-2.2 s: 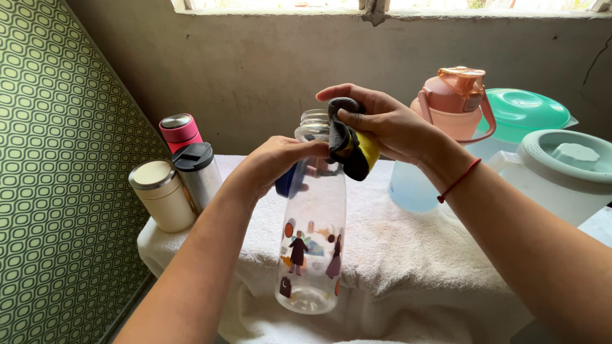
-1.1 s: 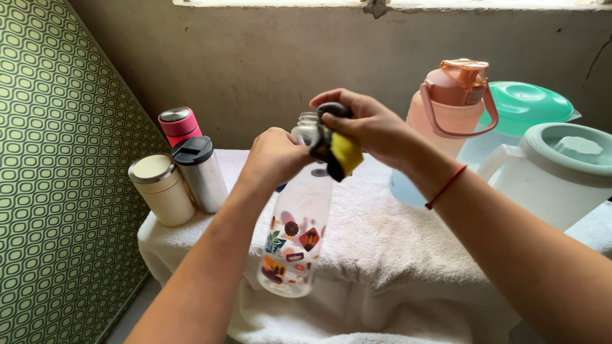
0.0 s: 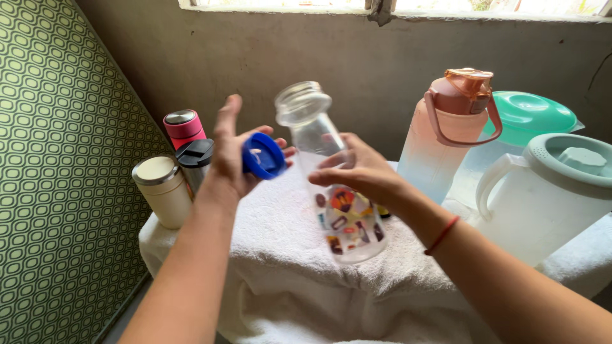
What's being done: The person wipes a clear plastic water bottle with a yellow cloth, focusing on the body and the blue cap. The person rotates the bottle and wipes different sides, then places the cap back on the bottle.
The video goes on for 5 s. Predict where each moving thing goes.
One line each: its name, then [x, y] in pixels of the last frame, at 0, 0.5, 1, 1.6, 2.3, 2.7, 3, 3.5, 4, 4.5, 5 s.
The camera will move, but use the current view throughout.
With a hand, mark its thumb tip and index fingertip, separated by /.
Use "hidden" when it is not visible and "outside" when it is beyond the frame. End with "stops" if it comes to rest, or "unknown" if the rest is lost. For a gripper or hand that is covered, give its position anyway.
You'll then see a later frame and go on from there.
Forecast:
clear printed plastic water bottle: [332, 177] [335, 177] [331, 178] [333, 178] [334, 175] [333, 180] [334, 195] [281, 172] [276, 170] [281, 172] [282, 161]
blue bottle cap: [263, 156] [260, 149] [264, 144] [275, 136] [273, 138] [275, 129] [274, 132] [231, 88] [226, 88] [236, 94] [234, 85]
yellow and gray cloth: [383, 209] [383, 209] [383, 209] [383, 209] [383, 209] [383, 209] [383, 209] [383, 209] [349, 196] [351, 152] [323, 184]
left hand: [237, 103]/[270, 128] [241, 86]/[258, 110] [253, 80]/[267, 115] [269, 100]/[260, 132] [281, 115]/[275, 127] [282, 105]/[283, 119] [277, 109]/[289, 115] [235, 100]/[276, 104] [233, 99]/[269, 103] [251, 107]/[269, 112] [253, 96]/[268, 101]
right hand: [312, 176]/[328, 140] [330, 210]/[318, 143] [318, 213]/[312, 143] [327, 212]/[329, 141] [327, 208]/[325, 136] [316, 209]/[326, 134] [312, 218]/[314, 150] [353, 152]/[338, 151] [335, 219]/[330, 194] [368, 136]/[366, 122] [308, 194]/[313, 161]

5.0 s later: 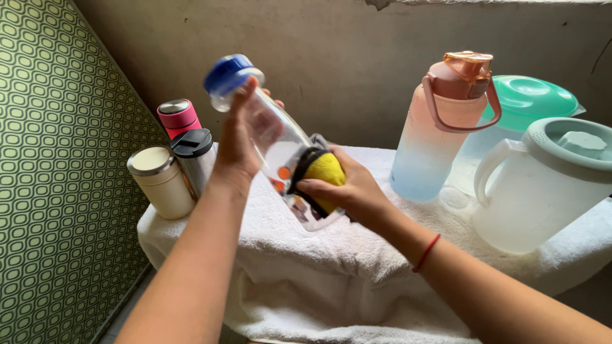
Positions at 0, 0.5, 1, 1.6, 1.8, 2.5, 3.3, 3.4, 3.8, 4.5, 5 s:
clear printed plastic water bottle: [278, 151] [284, 135] [270, 154] [317, 210] [314, 210] [322, 191] [292, 157] [288, 156] [266, 152] [276, 146] [280, 175]
blue bottle cap: [228, 73] [224, 46] [224, 69] [325, 110] [323, 114] [301, 94] [231, 80] [228, 78] [194, 96] [211, 92] [274, 90]
yellow and gray cloth: [320, 174] [343, 198] [349, 180] [352, 116] [356, 120] [327, 146] [348, 186] [347, 182] [354, 186] [347, 179] [356, 143]
left hand: [247, 84]/[264, 90] [259, 75]/[263, 68] [260, 89]/[256, 91] [356, 145]/[353, 154] [361, 154]/[343, 160] [306, 105]/[313, 118] [261, 89]/[270, 95] [264, 89]/[267, 94] [235, 90]/[234, 102] [258, 89]/[248, 96] [293, 126]/[282, 121]
right hand: [305, 184]/[310, 151] [341, 143]/[307, 152] [351, 149]/[335, 160] [347, 105]/[335, 107] [337, 107]/[335, 112] [332, 116]/[317, 124] [334, 175]/[310, 166] [322, 188]/[306, 171] [333, 195]/[333, 177] [333, 163]/[329, 171] [365, 111]/[356, 117]

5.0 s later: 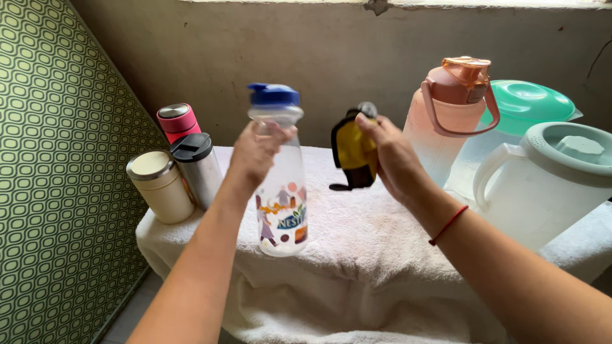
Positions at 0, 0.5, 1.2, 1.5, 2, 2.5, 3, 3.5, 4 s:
clear printed plastic water bottle: [279, 179] [305, 179] [280, 190] [285, 194] [289, 192] [295, 193] [285, 191] [283, 165] [286, 159]
blue bottle cap: [274, 95] [312, 105] [312, 121] [318, 120] [325, 121] [335, 126] [320, 119] [348, 146] [327, 133]
yellow and gray cloth: [355, 148] [334, 118] [347, 119] [346, 121] [354, 119] [360, 110] [371, 125] [357, 110] [369, 124]
left hand: [292, 131]/[282, 126] [340, 159]/[328, 135] [318, 165]/[300, 141] [326, 164]/[320, 148] [328, 165]/[324, 147] [334, 172]/[332, 150] [321, 168]/[313, 146] [332, 182]/[329, 131] [325, 172]/[308, 125]
right hand: [364, 116]/[355, 122] [337, 91]/[327, 91] [341, 113]/[345, 102] [335, 110]/[328, 108] [343, 106]/[333, 108] [355, 97]/[348, 96] [393, 93]/[358, 108] [343, 103]/[340, 107] [378, 98]/[360, 101]

